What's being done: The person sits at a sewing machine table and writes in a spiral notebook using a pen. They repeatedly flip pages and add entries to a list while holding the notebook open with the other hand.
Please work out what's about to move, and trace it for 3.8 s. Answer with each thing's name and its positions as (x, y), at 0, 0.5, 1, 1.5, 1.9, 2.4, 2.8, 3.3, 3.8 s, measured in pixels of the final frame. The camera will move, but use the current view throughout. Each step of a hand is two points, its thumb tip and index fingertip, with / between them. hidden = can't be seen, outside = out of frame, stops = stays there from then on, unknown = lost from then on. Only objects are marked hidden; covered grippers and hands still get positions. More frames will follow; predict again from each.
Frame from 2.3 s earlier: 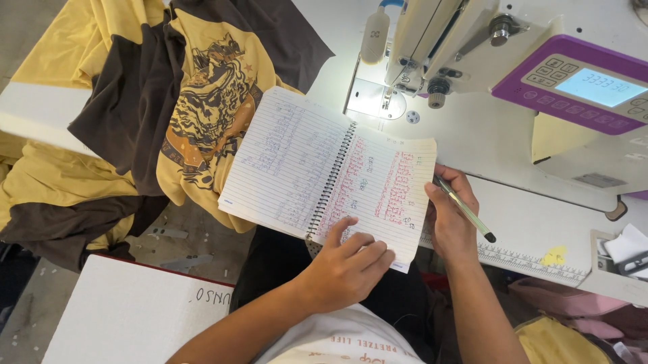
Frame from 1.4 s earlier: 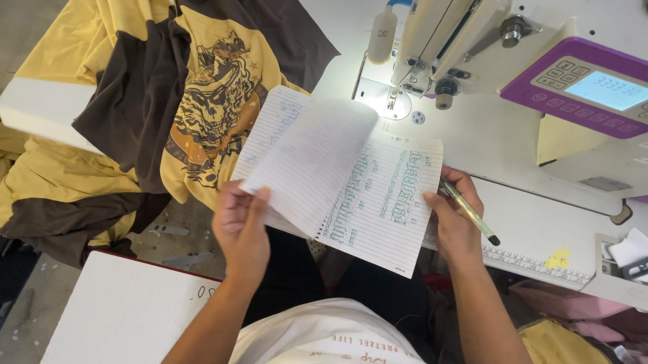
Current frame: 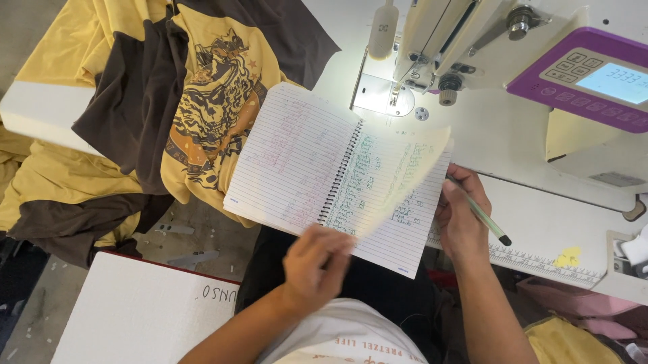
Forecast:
spiral notebook: (339, 180) (338, 180) (329, 178) (344, 168) (337, 170) stops
green pen with black tip: (480, 211) (476, 210) (463, 204) (456, 207) (429, 241) (417, 251) (416, 250) (426, 251) (426, 254)
left hand: (347, 245)/(353, 241) (254, 202)/(260, 204) (348, 238)/(342, 234) (260, 206)/(194, 186) (362, 258)/(379, 238) (358, 266)/(373, 245) stops
right hand: (447, 185)/(441, 169) (427, 190)/(437, 170) (426, 179)/(421, 155) (430, 176)/(429, 159) (388, 215)/(391, 215) (377, 228)/(376, 231) (377, 228)/(375, 233) (384, 227)/(383, 231) (387, 228)/(385, 233)

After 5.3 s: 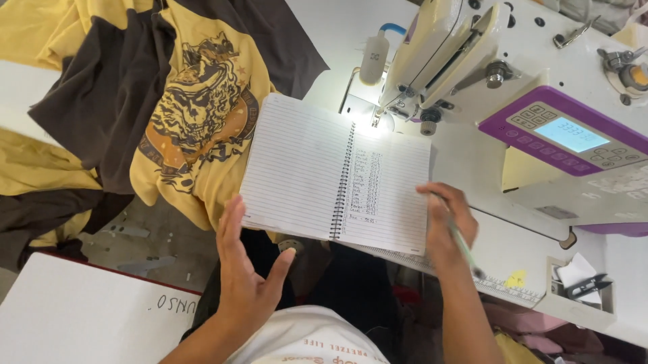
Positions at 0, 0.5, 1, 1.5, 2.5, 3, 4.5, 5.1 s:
spiral notebook: (341, 179) (342, 178) (337, 179) (334, 181) (330, 182) (330, 182) (324, 182) (327, 187)
green pen with black tip: (461, 241) (415, 222) (404, 231) (422, 233) (446, 209) (444, 204) (448, 204) (442, 199)
left hand: (287, 250)/(241, 207) (293, 215)/(228, 174) (298, 203)/(245, 162) (326, 206)/(295, 157) (370, 253)/(378, 227) (289, 227)/(230, 188) (375, 257)/(390, 239) (357, 246)/(320, 182)
right hand: (432, 199)/(422, 192) (398, 200)/(407, 181) (385, 211)/(399, 187) (412, 204)/(409, 185) (428, 181)/(422, 166) (411, 187)/(419, 165) (427, 181)/(425, 167) (415, 180)/(431, 165)

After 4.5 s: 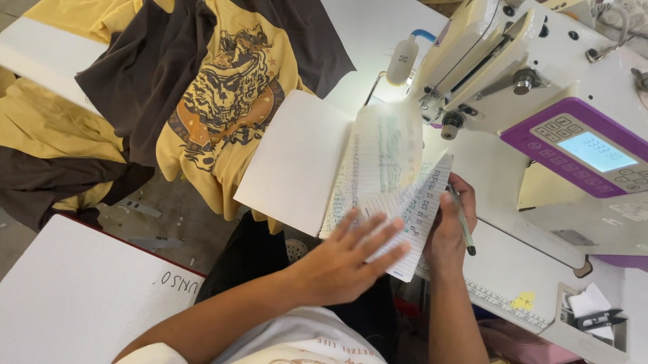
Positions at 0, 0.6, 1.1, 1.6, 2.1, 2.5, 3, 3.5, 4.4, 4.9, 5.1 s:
spiral notebook: (339, 182) (342, 187) (343, 189) (348, 193) (349, 191) (350, 192) (352, 189) (352, 185) (338, 192) (345, 186) (345, 184)
green pen with black tip: (463, 219) (458, 214) (464, 225) (461, 227) (466, 232) (466, 232) (469, 232) (455, 231) (400, 254) (413, 231) (413, 231)
left hand: (381, 264)/(401, 246) (366, 249)/(336, 181) (385, 254)/(373, 207) (370, 289)/(373, 278) (338, 271)/(350, 259) (333, 254)/(340, 247) (333, 250)/(341, 243) (358, 263)/(358, 237) (323, 236)/(321, 223) (345, 233)/(357, 231) (360, 242)/(357, 238)
right hand: (444, 193)/(443, 179) (431, 191)/(449, 178) (450, 199)/(448, 181) (427, 203)/(449, 186) (428, 209)/(453, 188) (432, 213)/(456, 187) (434, 211)/(459, 185) (421, 222)/(461, 192) (386, 238)/(402, 212) (394, 215)/(409, 191) (395, 215)/(409, 190)

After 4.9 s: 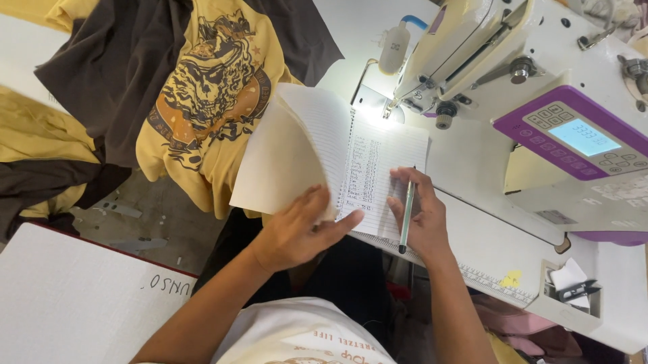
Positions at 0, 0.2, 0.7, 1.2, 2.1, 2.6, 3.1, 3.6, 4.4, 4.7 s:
spiral notebook: (339, 170) (339, 168) (349, 168) (350, 171) (350, 171) (349, 170) (351, 171) (352, 171) (337, 181) (340, 181)
green pen with black tip: (408, 212) (408, 213) (408, 242) (402, 246) (405, 250) (407, 252) (411, 254) (446, 243) (456, 239) (459, 243)
left hand: (344, 218)/(356, 215) (358, 226)/(354, 222) (354, 218)/(364, 187) (352, 218)/(358, 195) (350, 221)/(353, 199) (351, 219)/(356, 197) (351, 221)/(356, 199) (354, 219)/(368, 181) (391, 271)/(399, 262) (394, 263)/(395, 259)
right hand: (389, 198)/(402, 173) (390, 197)/(402, 172) (373, 221)/(374, 214) (365, 224)/(367, 225) (367, 226)/(369, 228) (371, 225)/(371, 229) (375, 227)/(374, 232) (411, 216)/(411, 211) (418, 209)/(412, 185) (423, 206)/(414, 187)

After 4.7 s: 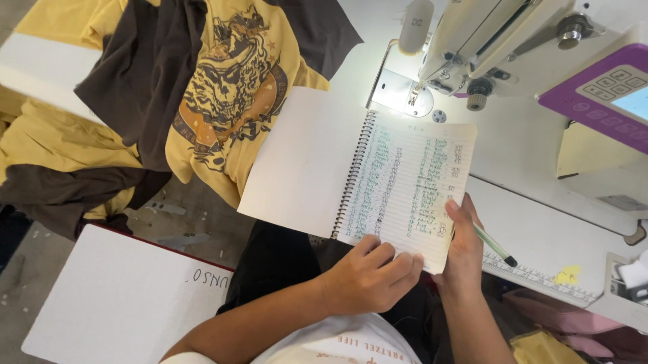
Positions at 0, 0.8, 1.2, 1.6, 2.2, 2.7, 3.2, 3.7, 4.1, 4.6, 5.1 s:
spiral notebook: (353, 177) (368, 163) (358, 157) (355, 157) stops
green pen with black tip: (489, 240) (485, 227) (480, 220) (475, 215) (474, 213) (478, 218) (477, 216) (479, 216) (476, 213) (482, 220) (480, 217)
left hand: (413, 263)/(415, 259) (299, 201)/(293, 207) (370, 203)/(385, 184) (386, 215)/(411, 208) (403, 251)/(403, 240) (400, 238)/(398, 239) (298, 195)/(282, 191) (296, 186)/(254, 162) (398, 254)/(399, 239) (389, 216)/(375, 219) (284, 186)/(226, 157)
right hand: (447, 201)/(437, 179) (433, 201)/(439, 173) (425, 191)/(438, 170) (417, 190)/(436, 164) (421, 189)/(432, 169) (438, 187)/(438, 172) (432, 186)/(438, 168) (436, 180)/(438, 164) (437, 179)/(434, 163) (450, 183)/(439, 170) (440, 183)/(438, 166)

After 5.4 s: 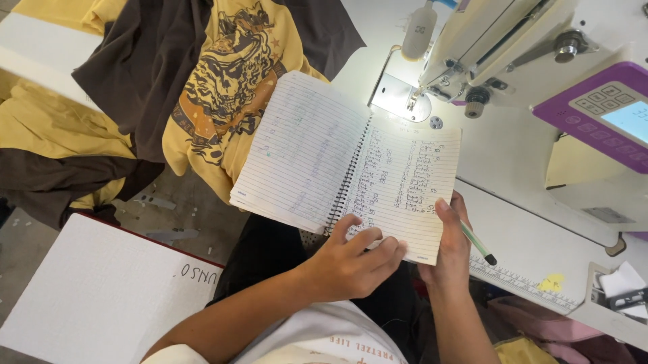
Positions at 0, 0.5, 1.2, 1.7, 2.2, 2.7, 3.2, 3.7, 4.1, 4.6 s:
green pen with black tip: (474, 240) (479, 243) (475, 239) (483, 249) (482, 246) (477, 241) (479, 241) (484, 249) (481, 244) (482, 242)
left hand: (397, 253)/(399, 247) (383, 233)/(372, 236) (266, 184)/(209, 155) (391, 245)/(390, 247) (364, 222)/(363, 224) (278, 192)/(243, 165) (393, 251)/(393, 247) (378, 234)/(372, 234) (301, 201)/(300, 207) (363, 256)/(369, 243)
right hand: (440, 201)/(432, 187) (450, 204)/(435, 188) (437, 203)/(436, 184) (450, 202)/(431, 191) (455, 197)/(432, 180) (439, 202)/(435, 184) (439, 201)/(430, 184) (451, 202)/(429, 193) (439, 207)/(436, 184) (441, 205)/(437, 182)

